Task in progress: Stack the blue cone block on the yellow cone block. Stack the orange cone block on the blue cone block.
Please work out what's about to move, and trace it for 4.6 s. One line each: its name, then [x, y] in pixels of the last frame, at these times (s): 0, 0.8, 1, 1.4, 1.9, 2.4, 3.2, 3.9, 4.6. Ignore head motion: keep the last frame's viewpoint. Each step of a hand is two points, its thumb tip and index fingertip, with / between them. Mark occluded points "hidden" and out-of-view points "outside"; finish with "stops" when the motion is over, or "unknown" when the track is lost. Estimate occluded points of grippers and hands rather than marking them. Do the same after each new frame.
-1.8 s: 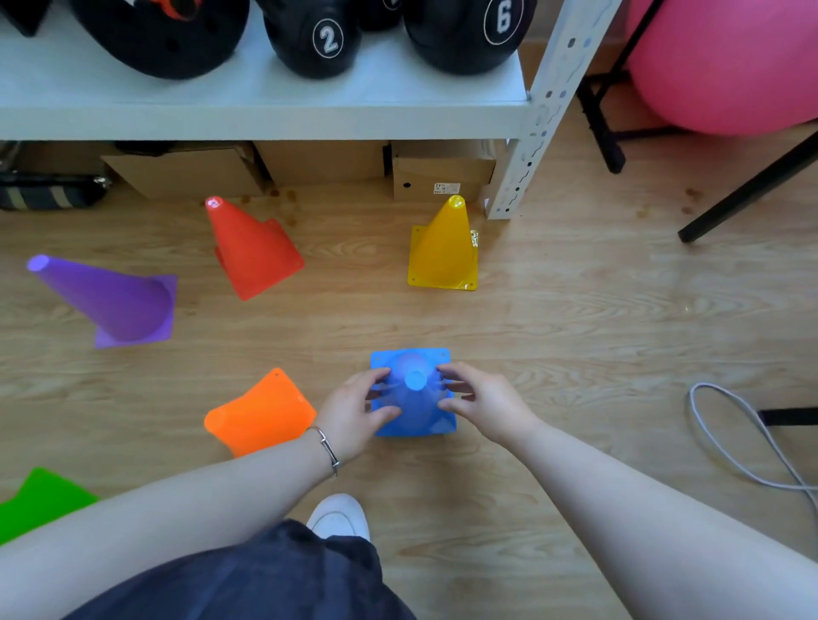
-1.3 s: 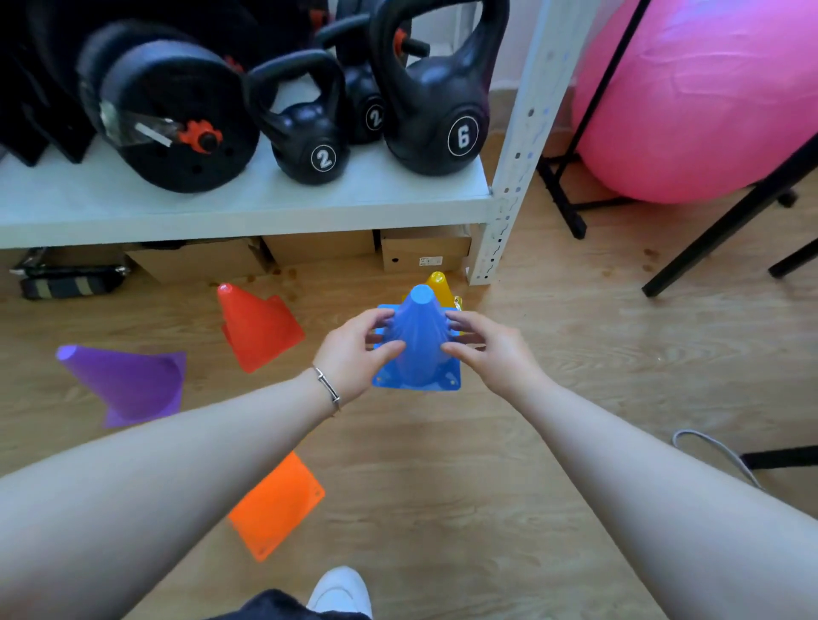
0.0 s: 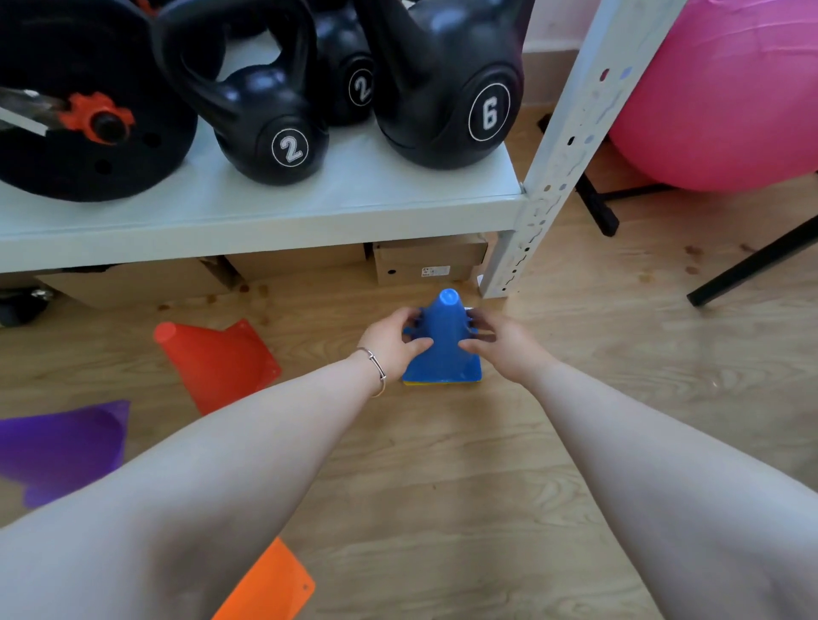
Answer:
blue cone: [444, 341] [415, 452] [415, 472] [418, 473] [406, 491] stops
orange cone: [268, 587] [268, 587] [268, 587] [268, 587] [268, 587] [268, 587] [268, 587] [222, 600] [275, 464]
left hand: [430, 341]/[424, 314] [399, 460]/[393, 423] [399, 477]/[392, 437] [398, 474]/[387, 433] [339, 455]/[323, 413] [112, 500]/[65, 451] outside outside/[192, 577] [256, 498]/[226, 427]
right hand: [462, 345]/[465, 315] [442, 460]/[438, 418] [444, 474]/[439, 431] [449, 464]/[444, 424] [467, 410]/[468, 371] [299, 398]/[289, 339] [266, 589]/[231, 551] [258, 588]/[241, 521] [314, 471]/[297, 386]

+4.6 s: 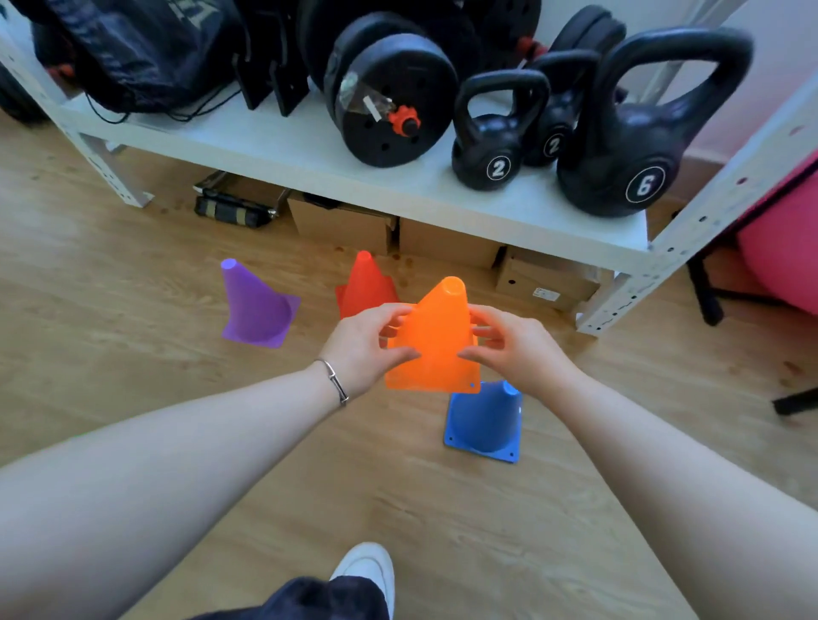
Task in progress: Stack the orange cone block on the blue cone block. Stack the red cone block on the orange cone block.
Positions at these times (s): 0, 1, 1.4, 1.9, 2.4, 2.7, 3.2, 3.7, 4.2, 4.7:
orange cone: [436, 340] [496, 408] [488, 416] [486, 418] [480, 425] stops
left hand: [418, 355]/[414, 309] [482, 415]/[488, 376] [475, 425]/[479, 389] [472, 423]/[478, 390] [456, 403]/[459, 377] [454, 353]/[456, 311] [365, 277]/[350, 223] [324, 310]/[315, 274] [351, 303]/[344, 276] [355, 305]/[346, 284]
right hand: [457, 354]/[460, 304] [517, 423]/[522, 383] [508, 433]/[514, 394] [504, 435]/[516, 397] [525, 421]/[533, 396] [550, 368]/[567, 339] [502, 304]/[516, 264] [429, 285]/[432, 255] [389, 292]/[386, 264] [378, 303]/[381, 277]

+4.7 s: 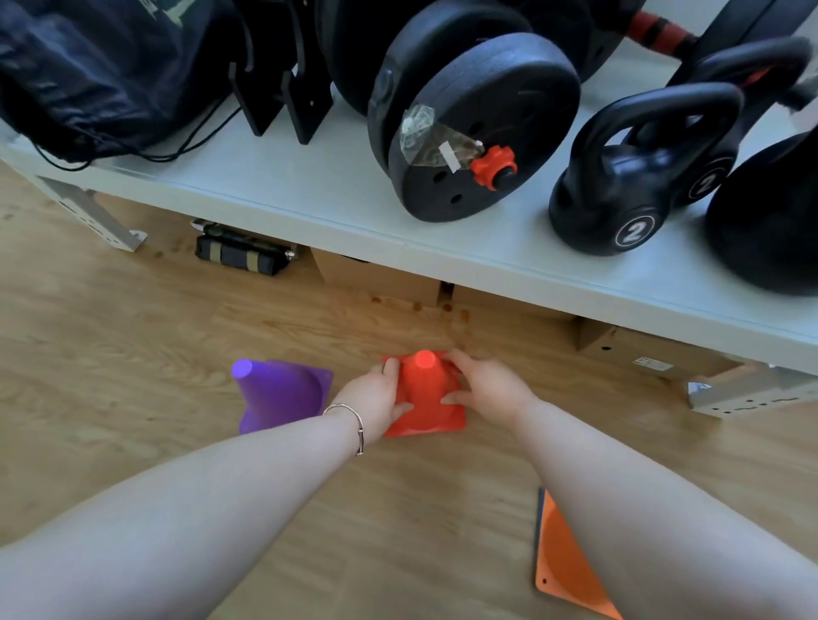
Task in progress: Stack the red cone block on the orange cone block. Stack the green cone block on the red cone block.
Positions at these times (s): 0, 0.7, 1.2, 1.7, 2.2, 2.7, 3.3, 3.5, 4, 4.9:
red cone: [424, 394] [559, 453] [731, 559] [675, 615] [634, 591] [622, 581] [609, 591] stops
left hand: [410, 403]/[395, 369] [538, 462]/[531, 401] [698, 561]/[693, 480] [652, 619]/[646, 542] [609, 601]/[605, 539] [599, 590]/[595, 531] [563, 548]/[558, 492] [512, 517]/[505, 458] outside/[48, 612] outside
right hand: [442, 402]/[441, 359] [584, 473]/[587, 416] [757, 585]/[753, 506] outside/[695, 563] [647, 615]/[652, 556] [634, 608]/[641, 550] [667, 557]/[675, 515] [672, 532]/[687, 474] [440, 579]/[444, 458] outside

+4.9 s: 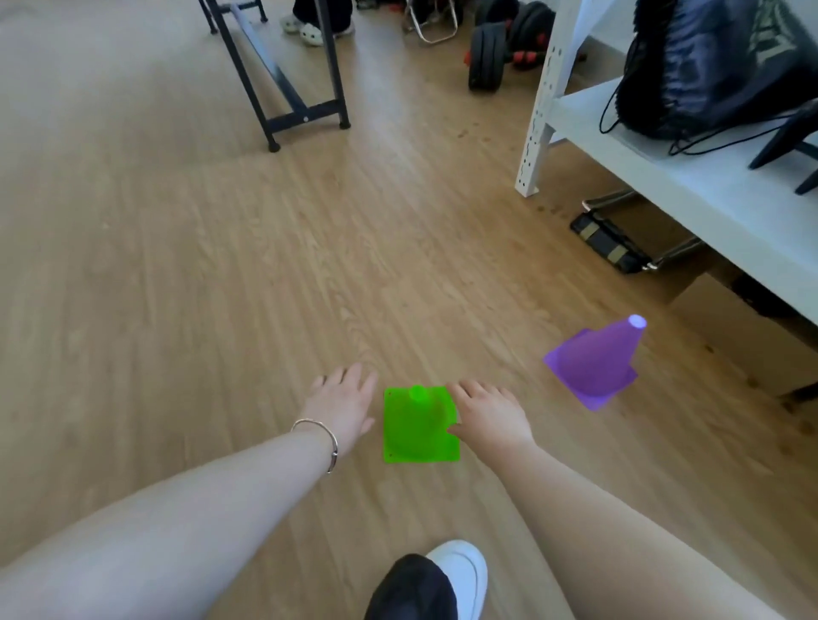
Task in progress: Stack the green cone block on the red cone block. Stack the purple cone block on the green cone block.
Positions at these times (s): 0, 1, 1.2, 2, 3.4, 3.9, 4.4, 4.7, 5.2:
green cone: [421, 422] [473, 430] [532, 440] outside outside outside stops
left hand: [372, 416]/[372, 371] [459, 436]/[454, 399] [524, 453]/[524, 408] outside outside outside outside [701, 346]/[721, 288] [567, 348]/[574, 315]
right hand: [447, 431]/[447, 386] [492, 440]/[500, 405] [557, 460]/[567, 418] outside outside outside outside outside [668, 376]/[691, 354]

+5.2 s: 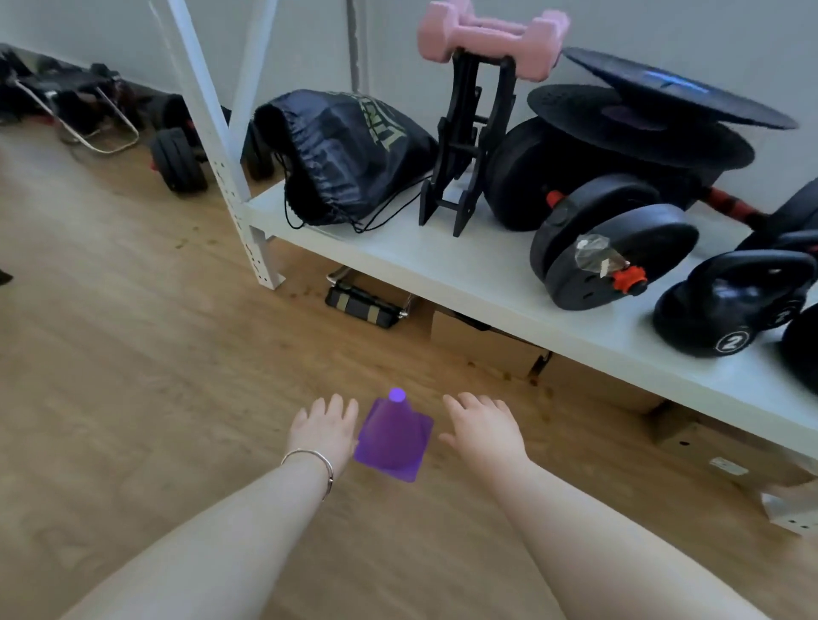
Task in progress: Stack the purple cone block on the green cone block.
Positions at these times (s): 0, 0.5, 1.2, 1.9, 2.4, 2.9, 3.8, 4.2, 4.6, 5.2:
purple cone: [394, 436] [392, 435] [462, 447] [785, 592] outside outside outside outside outside outside
left hand: [356, 448]/[349, 409] [366, 435]/[371, 405] [439, 453]/[442, 418] [762, 597]/[751, 533] outside outside outside/[644, 608] outside/[667, 619] outside outside/[642, 614]
right hand: [442, 432]/[449, 400] [402, 442]/[410, 412] [480, 453]/[476, 414] outside/[805, 541] outside outside outside outside outside outside

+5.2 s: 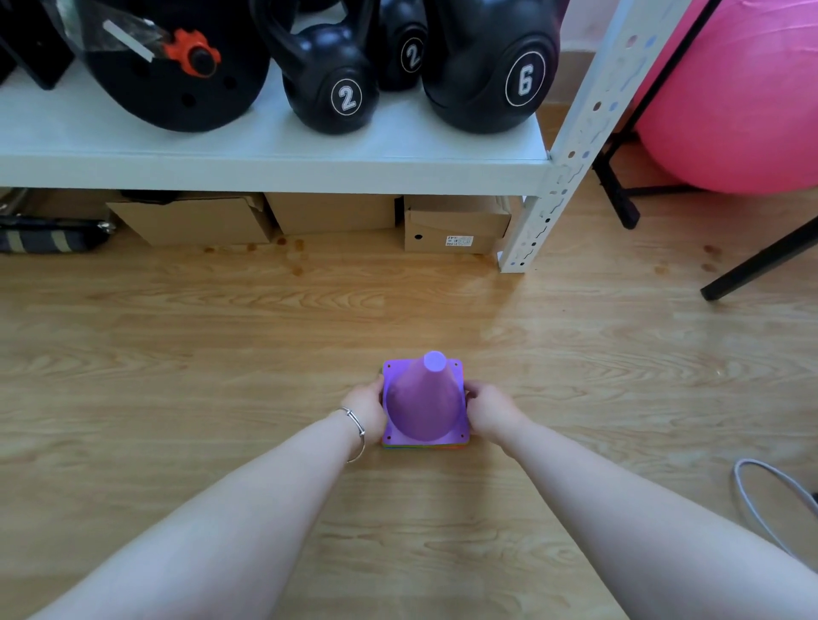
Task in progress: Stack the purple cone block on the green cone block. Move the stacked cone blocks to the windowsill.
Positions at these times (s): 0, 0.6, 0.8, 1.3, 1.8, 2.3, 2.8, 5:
purple cone: [427, 400] [422, 401] [421, 399] [425, 398] [573, 370] hidden hidden hidden
left hand: [388, 412]/[398, 395] [381, 407]/[382, 404] [380, 407]/[379, 406] [373, 405]/[374, 398] [359, 388]/[366, 364] unknown
right hand: [474, 405]/[445, 398] [457, 393]/[459, 398] [454, 392]/[452, 399] [471, 402]/[462, 407] [774, 417]/[691, 404] unknown

